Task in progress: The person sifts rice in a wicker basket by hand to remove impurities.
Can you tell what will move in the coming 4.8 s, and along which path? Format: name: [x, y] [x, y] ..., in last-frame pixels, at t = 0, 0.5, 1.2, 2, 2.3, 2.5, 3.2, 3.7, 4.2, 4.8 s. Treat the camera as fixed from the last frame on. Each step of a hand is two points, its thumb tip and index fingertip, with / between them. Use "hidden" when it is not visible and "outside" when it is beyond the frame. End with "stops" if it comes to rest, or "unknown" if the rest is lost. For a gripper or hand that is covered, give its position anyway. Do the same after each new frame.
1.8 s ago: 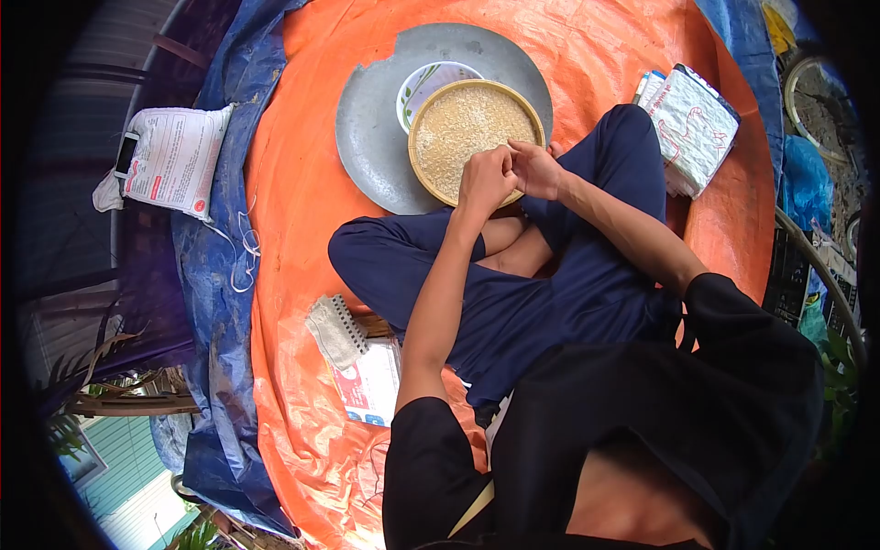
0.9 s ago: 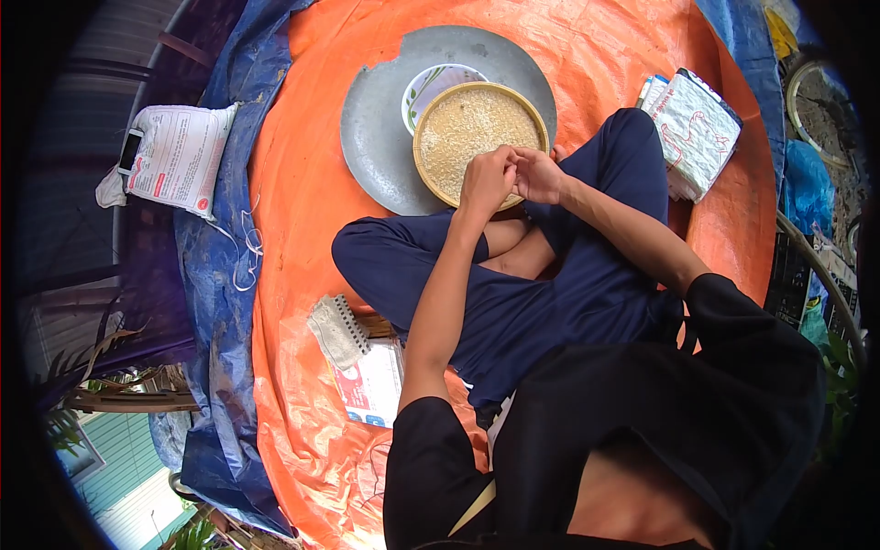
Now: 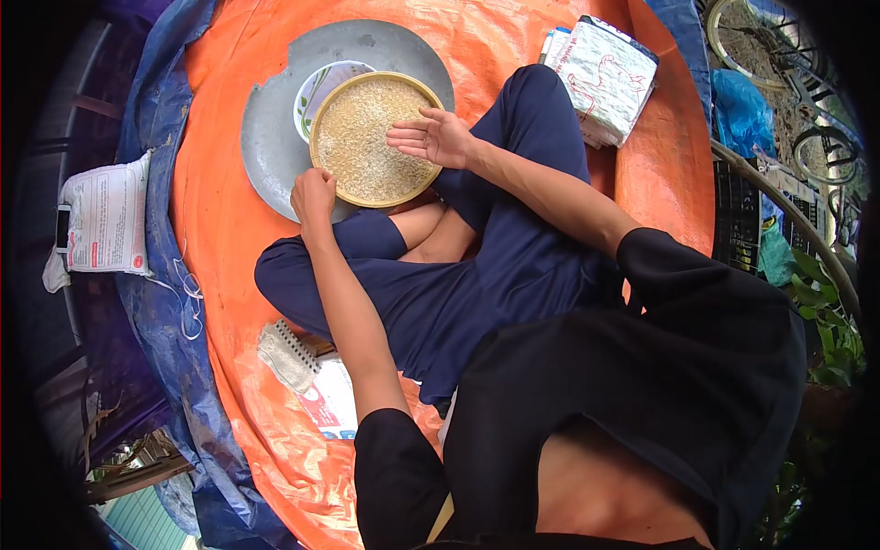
left hand: [330, 179]/[327, 179] [338, 181]/[334, 180] [333, 177]/[330, 181] [335, 178]/[334, 179] [340, 177]/[335, 179] [340, 178]/[335, 182] [339, 146]/[335, 141] [338, 146]/[335, 142] [337, 147]/[335, 152] [337, 148]/[332, 145]
right hand: [422, 109]/[394, 125] [422, 107]/[395, 126] [420, 107]/[393, 126] [420, 106]/[393, 126] [421, 106]/[393, 125] [421, 106]/[394, 126] [404, 138]/[388, 159] [404, 134]/[389, 155] [404, 134]/[389, 155] [409, 128]/[391, 149]

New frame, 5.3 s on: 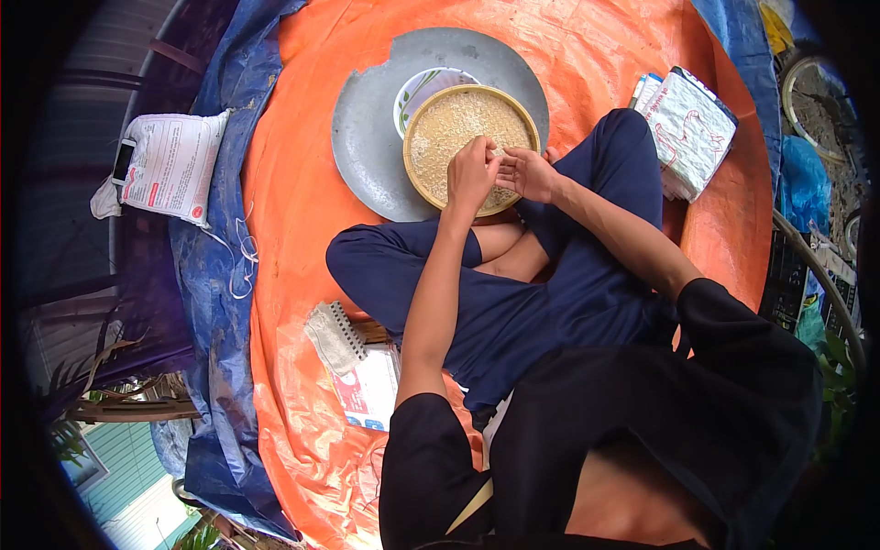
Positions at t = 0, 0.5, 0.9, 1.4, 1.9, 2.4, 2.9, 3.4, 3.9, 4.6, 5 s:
left hand: [495, 157]/[489, 147] [450, 149]/[445, 146] [452, 151]/[449, 150] [484, 158]/[484, 151] [478, 157]/[478, 156] [475, 163]/[474, 157] [483, 158]/[478, 154] [495, 160]/[493, 151] [490, 165]/[491, 167] [467, 146]/[467, 137] [461, 144]/[466, 137]
right hand: [507, 148]/[489, 163] [503, 151]/[485, 167] [525, 125]/[505, 130] [522, 130]/[503, 137] [520, 129]/[499, 140] [521, 131]/[501, 143] [515, 136]/[496, 149] [523, 132]/[505, 139] [528, 126]/[510, 134] [520, 131]/[502, 144] [515, 138]/[499, 150]

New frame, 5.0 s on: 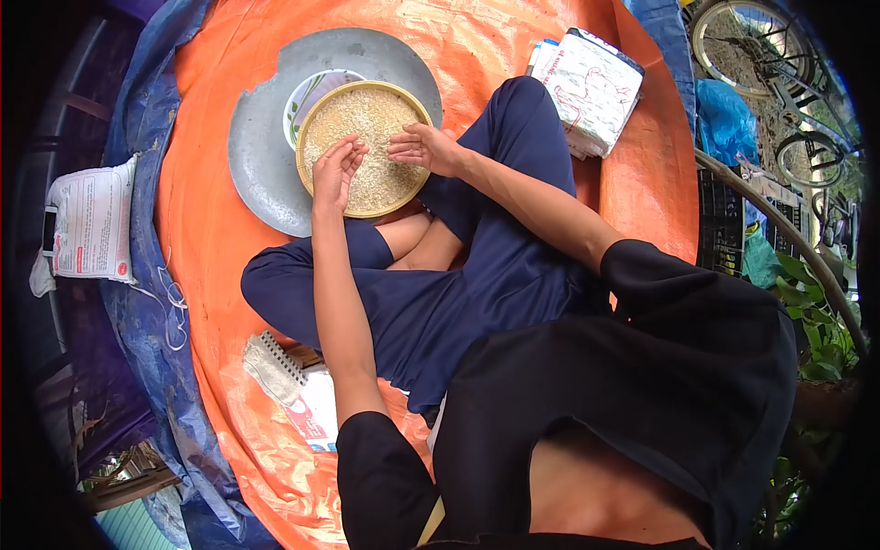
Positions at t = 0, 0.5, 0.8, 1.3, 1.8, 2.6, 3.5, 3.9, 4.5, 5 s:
left hand: [351, 144]/[355, 136] [381, 146]/[380, 140] [387, 147]/[386, 143] [374, 149]/[373, 144] [350, 148]/[349, 145] [391, 167]/[385, 163] [388, 163]/[385, 161] [340, 163]/[334, 160] [393, 170]/[384, 157] [379, 161]/[378, 158]
right hand: [405, 127]/[391, 142] [401, 131]/[386, 149] [400, 133]/[385, 153] [400, 133]/[382, 154] [402, 131]/[379, 150] [397, 138]/[377, 159] [403, 132]/[382, 153] [401, 129]/[378, 151] [413, 114]/[387, 128] [419, 107]/[390, 123]

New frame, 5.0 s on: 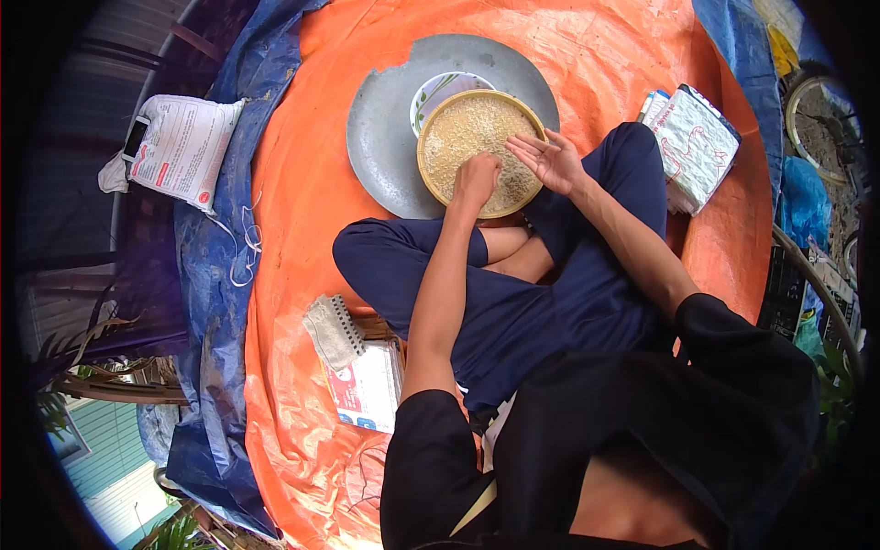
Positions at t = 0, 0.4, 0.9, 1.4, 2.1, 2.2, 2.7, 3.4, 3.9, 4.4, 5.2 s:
left hand: [497, 168]/[497, 165] [469, 146]/[478, 146] [478, 151]/[482, 147] [472, 157]/[472, 153] [494, 157]/[491, 153] [480, 159]/[475, 155] [516, 183]/[516, 184] [494, 169]/[494, 170] [485, 167]/[484, 165] [487, 172]/[483, 166] [488, 176]/[492, 174]
right hand: [544, 128]/[514, 136] [548, 129]/[516, 136] [539, 134]/[510, 145] [533, 138]/[506, 150] [528, 143]/[503, 154] [534, 139]/[508, 147] [543, 132]/[519, 135] [543, 132]/[517, 138] [537, 135]/[511, 146] stops

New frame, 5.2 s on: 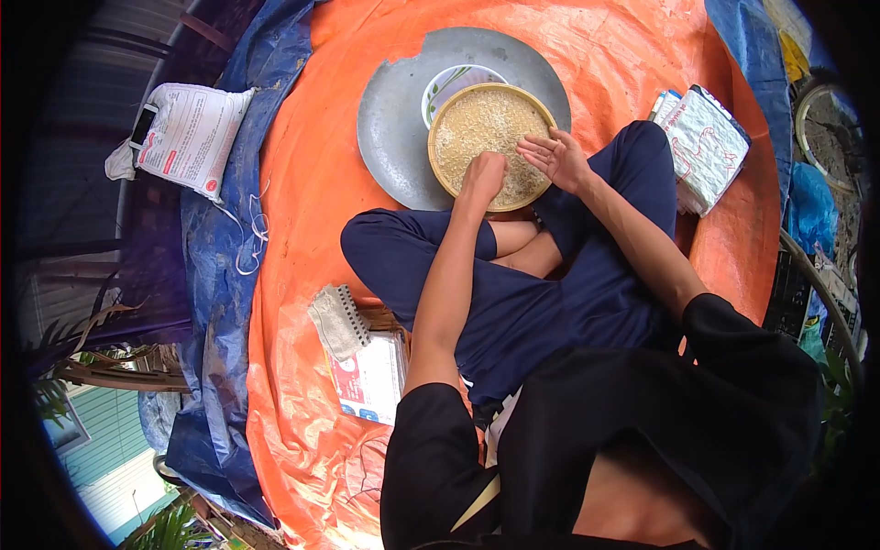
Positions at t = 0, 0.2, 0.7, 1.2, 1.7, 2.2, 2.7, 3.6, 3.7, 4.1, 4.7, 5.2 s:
left hand: [499, 169]/[502, 168] [494, 164]/[497, 162] [491, 160]/[490, 160] [482, 139]/[487, 139] [510, 172]/[505, 161] [512, 179]/[512, 181] [515, 176]/[515, 164] [527, 175]/[529, 158] [532, 181]/[533, 168] [534, 184]/[532, 186] [531, 182]/[530, 183] [518, 168]/[517, 170]

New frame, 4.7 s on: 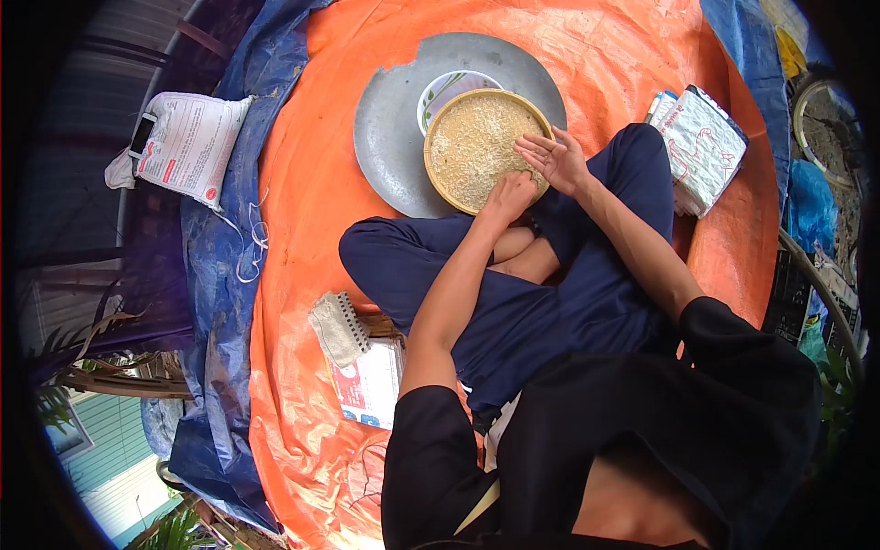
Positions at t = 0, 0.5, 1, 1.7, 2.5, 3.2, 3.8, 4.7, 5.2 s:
left hand: [527, 187]/[527, 188] [514, 173]/[513, 175] [495, 164]/[497, 161] [504, 172]/[497, 174] [515, 192]/[513, 184] [507, 167]/[507, 160] [522, 186]/[520, 188] [531, 187]/[531, 185] [529, 192]/[528, 193]

